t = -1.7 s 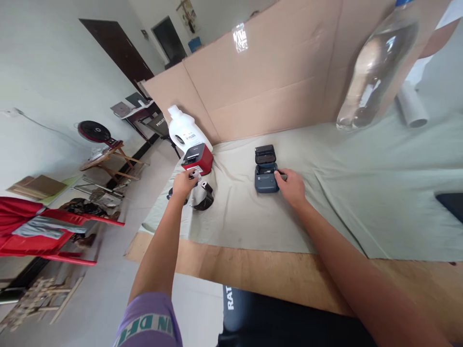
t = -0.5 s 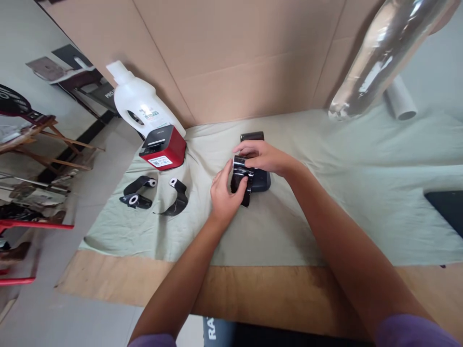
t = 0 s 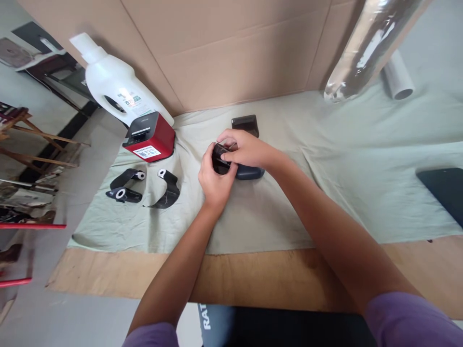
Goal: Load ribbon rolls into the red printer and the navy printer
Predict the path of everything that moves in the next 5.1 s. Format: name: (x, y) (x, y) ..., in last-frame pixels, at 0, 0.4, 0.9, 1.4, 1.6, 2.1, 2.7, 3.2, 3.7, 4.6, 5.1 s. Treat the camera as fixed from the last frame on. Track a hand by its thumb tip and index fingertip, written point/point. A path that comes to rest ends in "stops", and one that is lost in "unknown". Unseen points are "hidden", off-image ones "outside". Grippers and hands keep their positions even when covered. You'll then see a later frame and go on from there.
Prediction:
navy portable printer: (250, 168) (250, 168) (250, 168) (250, 168) (250, 168) (243, 149) (243, 154) (243, 157) (247, 161) (358, 116) (352, 116)
black ribbon roll: (222, 156) (232, 155) (231, 152) (246, 148) (246, 148) (247, 153) (247, 159) hidden hidden hidden hidden
left hand: (235, 160)/(214, 142) (244, 163)/(219, 144) (242, 164)/(220, 144) (261, 180)/(252, 159) (260, 183)/(252, 158) (248, 175)/(255, 168) (247, 175)/(254, 169) (246, 177)/(254, 170) (245, 180)/(244, 156) (352, 139)/(355, 108) (134, 127)/(124, 120)
right hand: (224, 160)/(217, 147) (235, 154)/(232, 152) (238, 149)/(232, 149) (250, 145)/(243, 142) (251, 145)/(248, 137) (249, 137)/(250, 122) (243, 138)/(245, 132) (248, 149)/(246, 140) (246, 151)/(251, 139) (379, 94)/(366, 96) (226, 128)/(223, 114)

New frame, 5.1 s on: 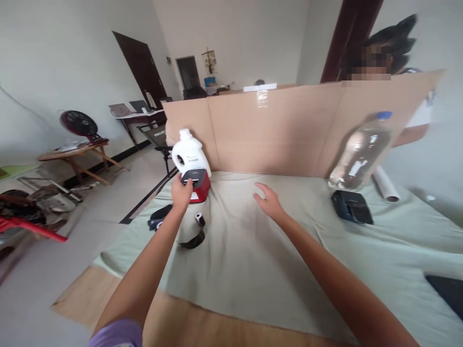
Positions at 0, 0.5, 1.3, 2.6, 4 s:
red printer with black lid: (195, 185) (197, 186) (270, 217) stops
black ribbon roll: hidden hidden hidden (268, 201) (271, 210)
left hand: (193, 180)/(188, 174) (182, 184)/(188, 181) (260, 226)/(254, 208) (255, 227)/(255, 220) (255, 228)/(255, 219)
right hand: (254, 195)/(253, 184) (193, 197)/(207, 174) (270, 240)/(292, 208) (279, 193)/(280, 190) (275, 203)/(273, 203)

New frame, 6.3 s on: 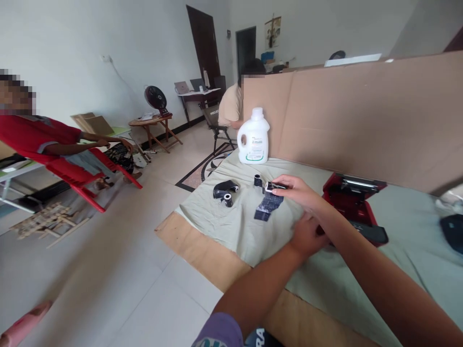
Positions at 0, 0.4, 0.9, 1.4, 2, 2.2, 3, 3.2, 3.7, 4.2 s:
red printer with black lid: (354, 212) (356, 215) (354, 220) (357, 223) stops
black ribbon roll: (275, 189) (307, 192) (329, 199) (361, 210) (362, 212) (358, 214) (363, 220) hidden hidden hidden
left hand: (335, 233)/(333, 219) (337, 230)/(336, 219) (338, 230)/(337, 217) (340, 224)/(327, 204) (332, 230)/(356, 224) (335, 232)/(360, 228) (341, 239)/(364, 235) (342, 239)/(366, 238) (337, 232)/(337, 211) (339, 232)/(338, 213)
right hand: (272, 191)/(270, 186) (308, 192)/(301, 189) (325, 199)/(321, 189) (362, 216)/(358, 208) (361, 213)/(354, 208) (359, 212)/(349, 208) (386, 193)/(379, 195) (379, 214)/(379, 203) (374, 221)/(372, 202) (383, 218)/(372, 204)

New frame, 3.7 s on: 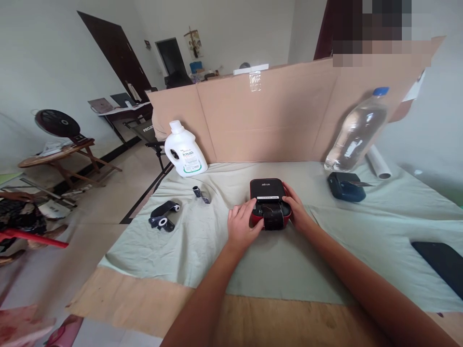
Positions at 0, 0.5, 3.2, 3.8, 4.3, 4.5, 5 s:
navy portable printer: (347, 187) (347, 187) (347, 187) (346, 187) (346, 185) (337, 186) (269, 206)
red printer with black lid: (268, 202) (269, 202) (191, 181) stops
left hand: (260, 216)/(256, 199) (261, 217)/(256, 201) (175, 177)/(180, 179) (294, 267)/(299, 247) (291, 267)/(298, 247) (291, 268)/(298, 248) (290, 278)/(290, 274)
right hand: (282, 196)/(280, 182) (285, 193)/(279, 183) (198, 190)/(203, 174) (341, 195)/(369, 184) (335, 193)/(361, 187) (325, 192)/(348, 189) (259, 216)/(277, 209)

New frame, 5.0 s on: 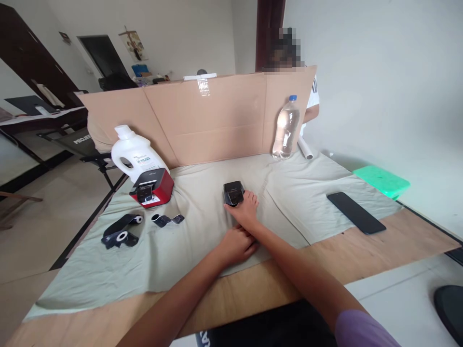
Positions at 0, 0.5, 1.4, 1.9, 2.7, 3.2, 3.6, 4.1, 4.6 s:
black ribbon roll: hidden hidden hidden hidden (227, 178) (143, 232) (146, 240) stops
black ribbon roll: (159, 220) (159, 220) (159, 220) (159, 220) (159, 220) (159, 220) (160, 218) (157, 211) (218, 203)
left hand: (257, 245)/(257, 243) (223, 194)/(223, 195) (225, 194)/(227, 192) (224, 180)/(222, 192) (224, 184)/(225, 178) (148, 231)/(146, 232) (154, 222)/(154, 213) (155, 211)/(156, 203) (226, 205)/(219, 189)
right hand: (226, 203)/(240, 194) (231, 212)/(241, 188) (232, 211)/(242, 187) (232, 211)/(241, 188) (235, 209)/(242, 188) (234, 208)/(242, 188) (234, 208)/(242, 188) (233, 208)/(242, 187) (224, 205)/(219, 200)

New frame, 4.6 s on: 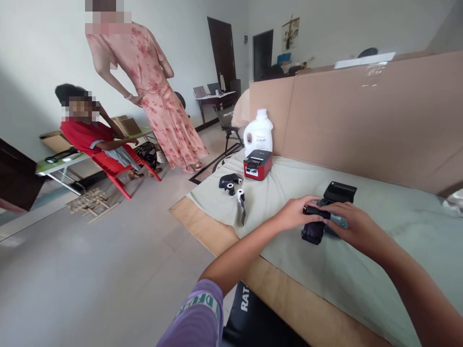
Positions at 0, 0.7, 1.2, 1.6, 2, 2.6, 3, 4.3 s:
navy portable printer: (336, 207) (336, 207) (336, 207) (336, 214) (338, 212) (337, 216) (337, 216) outside
black ribbon roll: (316, 213) (331, 209) (335, 208) (336, 207) (337, 211) hidden hidden hidden
left hand: (325, 220)/(324, 200) (325, 223)/(317, 206) (335, 223)/(325, 209) (332, 223)/(331, 211) (330, 228)/(331, 215) (325, 227)/(327, 219) (331, 235)/(330, 214) outside
right hand: (324, 219)/(318, 211) (339, 212)/(335, 205) (345, 208)/(338, 200) (343, 210)/(337, 204) (347, 198)/(346, 194) (340, 211)/(337, 201) (338, 213)/(340, 201) outside

